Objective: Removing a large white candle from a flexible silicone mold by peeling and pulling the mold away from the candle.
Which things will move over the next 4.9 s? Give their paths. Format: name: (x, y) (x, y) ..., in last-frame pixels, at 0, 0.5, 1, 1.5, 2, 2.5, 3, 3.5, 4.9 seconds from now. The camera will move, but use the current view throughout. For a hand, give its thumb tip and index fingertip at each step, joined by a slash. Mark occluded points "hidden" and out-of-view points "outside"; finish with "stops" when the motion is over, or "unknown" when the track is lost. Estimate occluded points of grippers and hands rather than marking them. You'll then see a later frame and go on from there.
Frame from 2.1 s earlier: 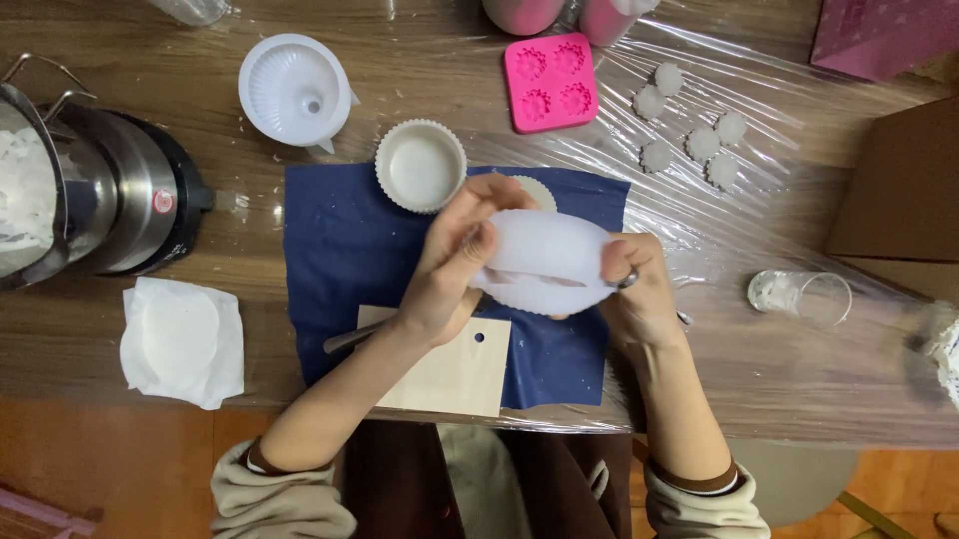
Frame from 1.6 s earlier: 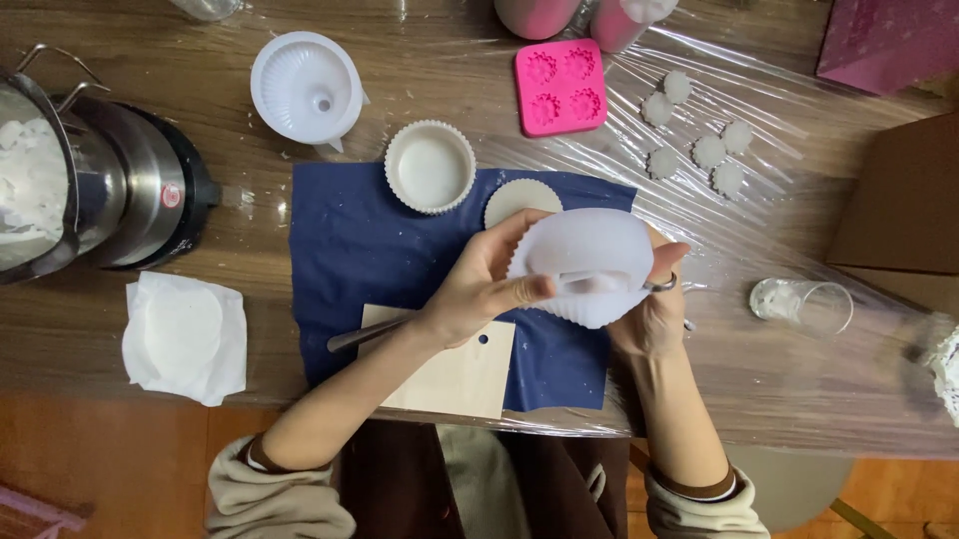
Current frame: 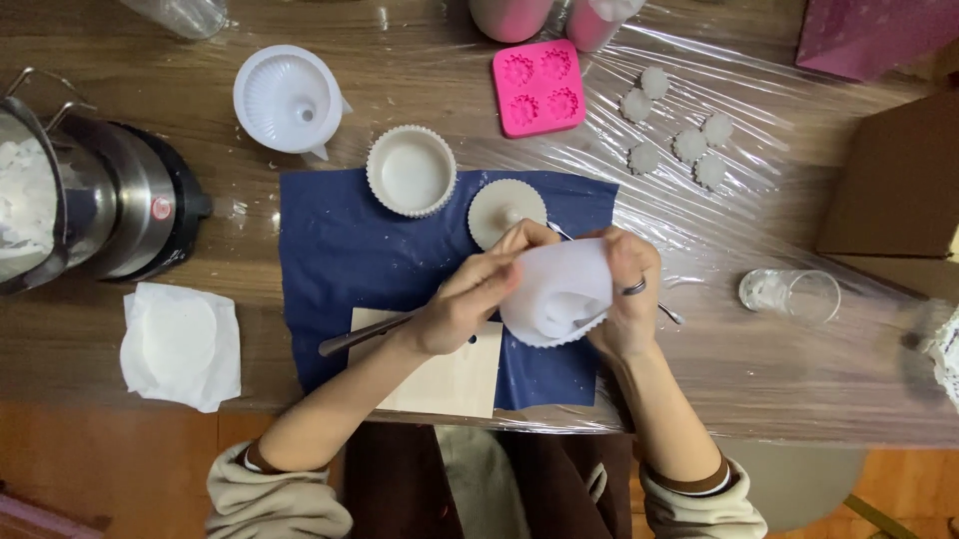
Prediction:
translucent silicone mold with cross-ribbed base: (557, 292) (529, 283) (513, 300) (532, 318) (535, 312) (542, 303) (544, 271) (565, 252) (554, 210)
left hand: (515, 265)/(563, 286) (491, 281)/(543, 224) (472, 239)/(542, 261) (491, 319)/(523, 325) (492, 269)/(522, 298) (482, 264)/(557, 244) (506, 287)/(552, 213) (552, 302)/(518, 213) (490, 234)/(505, 255)
right hand: (624, 242)/(589, 261) (563, 298)/(557, 267) (540, 332)/(547, 324) (562, 331)/(566, 331) (575, 325)/(568, 318) (592, 331)/(560, 281) (594, 306)/(570, 219) (582, 268)/(637, 153) (595, 257)/(589, 221)

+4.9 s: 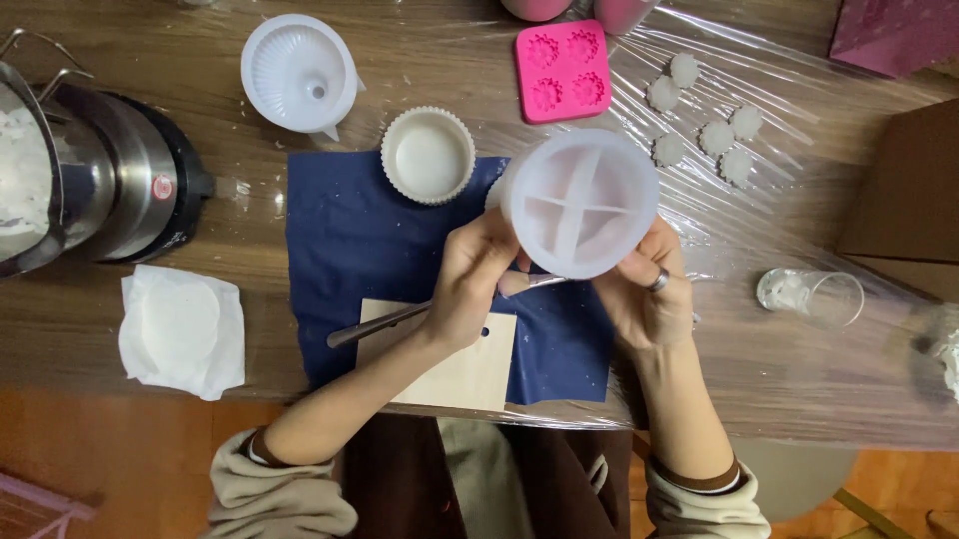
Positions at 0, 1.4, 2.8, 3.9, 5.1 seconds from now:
translucent silicone mold with cross-ribbed base: (578, 202) (588, 237) (575, 236) (583, 249) (628, 226)
left hand: (511, 226)/(525, 247) (524, 256)/(520, 259) (572, 294)/(556, 296) (545, 262)/(558, 286) (546, 246)/(595, 236)
right hand: (619, 253)/(613, 214) (655, 248)/(674, 215) (598, 286)/(608, 267) (627, 276)/(601, 266) (685, 260)/(662, 242)

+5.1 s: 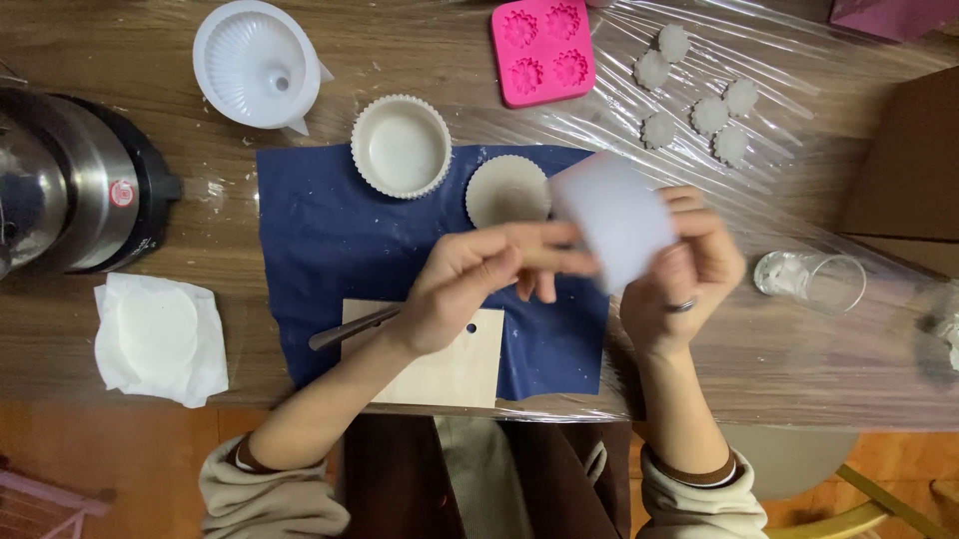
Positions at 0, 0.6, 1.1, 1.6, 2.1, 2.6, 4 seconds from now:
translucent silicone mold with cross-ribbed base: (611, 219) (657, 214) (651, 179) (634, 196) stops
left hand: (521, 245)/(575, 231) (487, 232)/(568, 201) (460, 206)/(466, 234) (501, 203)/(497, 228) (501, 230)/(551, 214) (528, 270)/(567, 255) (469, 205)/(477, 180)
right hand: (672, 253)/(649, 233) (765, 213)/(708, 231) (654, 180)/(669, 206) (705, 183)/(674, 204) (630, 232)/(613, 232) (626, 256)/(603, 256) (565, 207)/(582, 171)

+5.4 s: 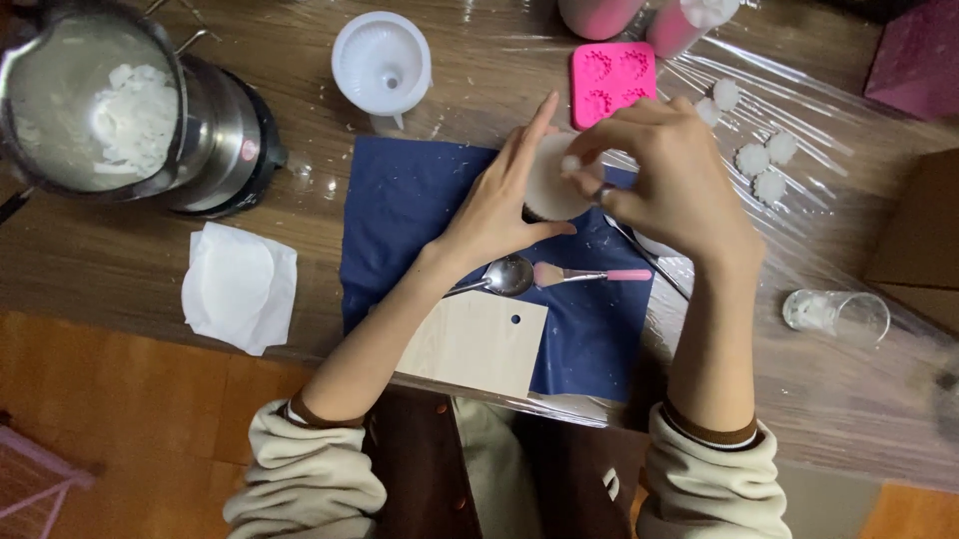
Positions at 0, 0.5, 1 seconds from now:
right hand: (586, 168)/(578, 168) (606, 178)/(605, 179) (612, 174)/(609, 180)

